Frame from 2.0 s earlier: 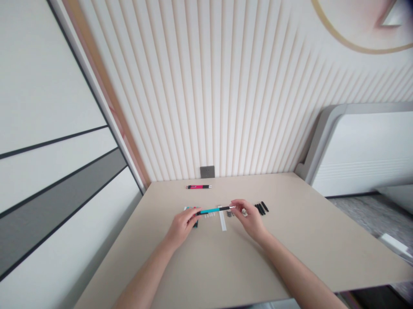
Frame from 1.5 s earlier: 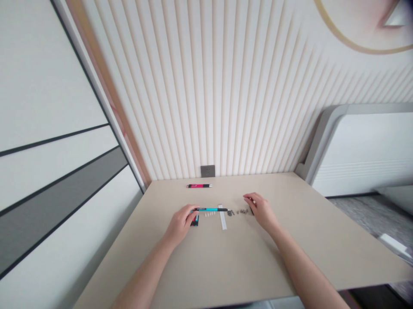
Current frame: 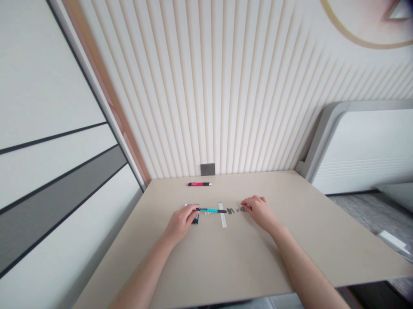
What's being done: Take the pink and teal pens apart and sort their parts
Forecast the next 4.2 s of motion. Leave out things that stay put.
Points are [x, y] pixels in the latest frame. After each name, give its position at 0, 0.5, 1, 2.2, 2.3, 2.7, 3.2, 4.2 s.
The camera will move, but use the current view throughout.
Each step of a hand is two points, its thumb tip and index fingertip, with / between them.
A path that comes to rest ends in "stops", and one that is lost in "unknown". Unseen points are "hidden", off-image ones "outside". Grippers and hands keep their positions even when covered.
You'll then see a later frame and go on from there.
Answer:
teal pen barrel: [206, 210] [206, 210] [207, 210] [209, 215] [209, 214] [211, 218] [208, 214] [210, 218]
black pen grip section: [222, 211] [222, 212] [221, 211] [225, 213] [225, 212] [227, 218] stops
left hand: [197, 212]/[201, 208] [197, 213]/[200, 209] [197, 212]/[201, 208] [201, 218]/[204, 216] [199, 217]/[203, 214] [199, 221]/[203, 217] [197, 215]/[201, 210] [199, 221]/[198, 225]
right hand: [245, 205]/[242, 207] [244, 205]/[241, 207] [245, 203]/[240, 204] [231, 213]/[232, 221] [230, 214]/[230, 219] [230, 214]/[233, 227] stops

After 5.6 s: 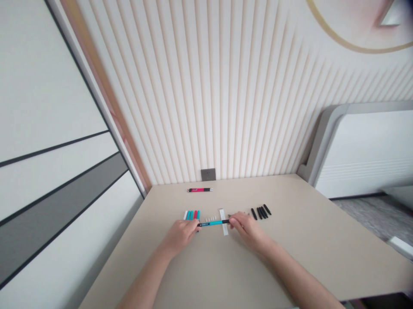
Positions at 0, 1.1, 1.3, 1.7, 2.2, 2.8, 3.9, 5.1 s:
teal pen barrel: [210, 223] [212, 228] [212, 227] [212, 226] [206, 220] [201, 217] [211, 226] [211, 222]
black pen grip section: [226, 221] [230, 227] [230, 226] [231, 225] [239, 223] [231, 244] stops
white ink refill: hidden hidden hidden hidden [225, 220] [217, 247] [217, 244] [217, 244]
right hand: [231, 221]/[228, 224] [228, 230]/[223, 231] [228, 229]/[225, 228] [227, 228]/[225, 227] [233, 222]/[230, 225] [226, 246]/[222, 248] [220, 232]/[216, 232] [223, 224]/[219, 223]

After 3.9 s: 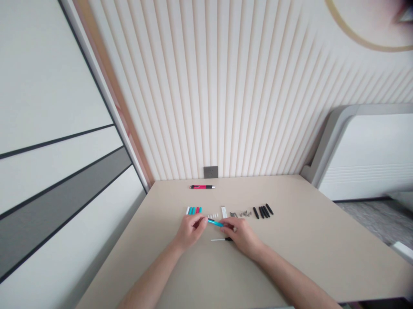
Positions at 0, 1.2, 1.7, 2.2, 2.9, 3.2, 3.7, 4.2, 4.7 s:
teal pen barrel: [213, 222] [214, 218] [214, 218] [213, 218] [212, 220] [204, 209] [176, 215] [179, 218] [181, 219]
left hand: [207, 218]/[204, 229] [204, 216]/[203, 228] [204, 217]/[202, 228] [204, 217]/[207, 220] [202, 219]/[204, 223] [192, 213]/[197, 211] [174, 220]/[178, 214] [178, 226]/[179, 224] [178, 228]/[182, 224]
right hand: [222, 228]/[218, 228] [225, 221]/[222, 219] [226, 221]/[222, 219] [226, 220]/[224, 219] [222, 227]/[219, 226] [225, 222]/[222, 221] [230, 221]/[227, 223] [228, 221]/[225, 220] [224, 215]/[221, 216]

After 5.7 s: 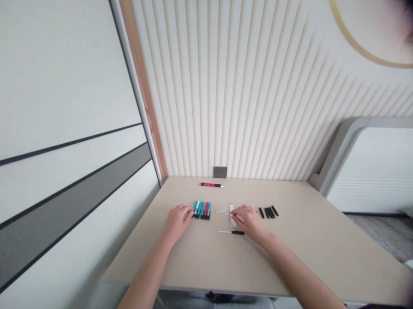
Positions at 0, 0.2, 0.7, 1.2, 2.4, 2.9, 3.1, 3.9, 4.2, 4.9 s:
black pen grip section: [237, 233] [237, 233] [237, 233] hidden hidden [237, 232] [237, 232] [247, 218] [246, 220] [245, 225]
white ink refill: [225, 232] [225, 232] [225, 232] [225, 232] [225, 232] [225, 232] [226, 232] [220, 220] [225, 215] [231, 213]
left hand: [192, 213]/[194, 213] [193, 212]/[196, 213] [194, 213]/[197, 214] [195, 213]/[197, 215] [194, 214]/[197, 215] [209, 225]/[212, 224] [222, 235]/[223, 233] [215, 227]/[220, 227] [224, 222]/[227, 224] [227, 219]/[232, 217]
right hand: [234, 216]/[231, 217] [234, 218]/[232, 219] [228, 217]/[226, 219] [225, 217]/[221, 218] [224, 216]/[222, 217] [242, 235]/[238, 232] [242, 234]/[239, 234] [252, 222]/[246, 219] [251, 223]/[245, 221] [249, 228]/[246, 229]

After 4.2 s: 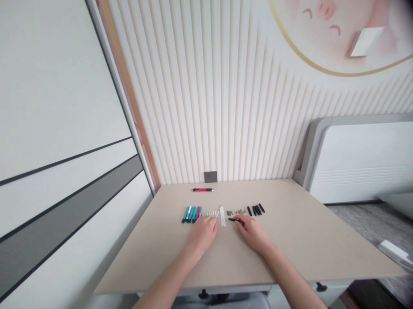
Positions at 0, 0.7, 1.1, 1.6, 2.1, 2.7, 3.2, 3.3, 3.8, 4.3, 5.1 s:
white ink refill: [216, 218] [221, 215] [227, 224] [218, 220] [218, 216] [218, 216] [219, 214] [219, 213] stops
small metal spring: hidden [227, 207] [232, 218] [233, 205] hidden hidden hidden hidden hidden hidden hidden
left hand: [213, 224]/[217, 225] [215, 221]/[220, 219] [222, 228]/[227, 228] [216, 226]/[221, 220] [217, 228]/[220, 225] [219, 231]/[222, 225] [222, 228]/[223, 225] [224, 227]/[225, 224] [226, 227]/[229, 222] stops
right hand: [238, 222]/[233, 221] [237, 227]/[234, 229] [235, 216]/[231, 217] [235, 206]/[233, 209] [226, 212]/[230, 216] [239, 216]/[237, 217] [239, 217]/[238, 219] [239, 217]/[237, 218] [239, 218]/[237, 218] [237, 221]/[230, 217] [232, 223]/[225, 216]

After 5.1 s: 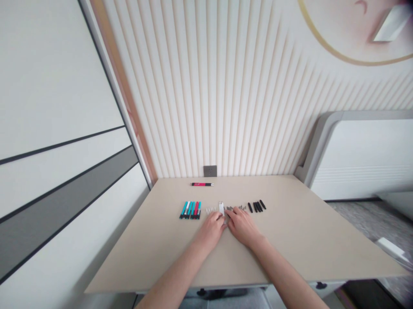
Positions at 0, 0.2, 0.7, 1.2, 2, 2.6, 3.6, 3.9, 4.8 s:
black pen grip section: [234, 211] [234, 210] [235, 207] [240, 203] [264, 204] stops
left hand: [225, 224]/[228, 222] [225, 224]/[228, 224] [225, 224]/[226, 225] [224, 226]/[230, 220] [224, 226]/[228, 226] [224, 224]/[228, 225] [195, 184]/[199, 185] [192, 186]/[196, 189] [191, 187]/[193, 188]
right hand: [232, 220]/[225, 213] [233, 220]/[226, 213] [236, 208]/[235, 203] [243, 202]/[241, 203] [269, 205]/[266, 204] [267, 205]/[264, 205] [270, 201]/[266, 201] [269, 201]/[265, 201] [266, 200]/[264, 201]

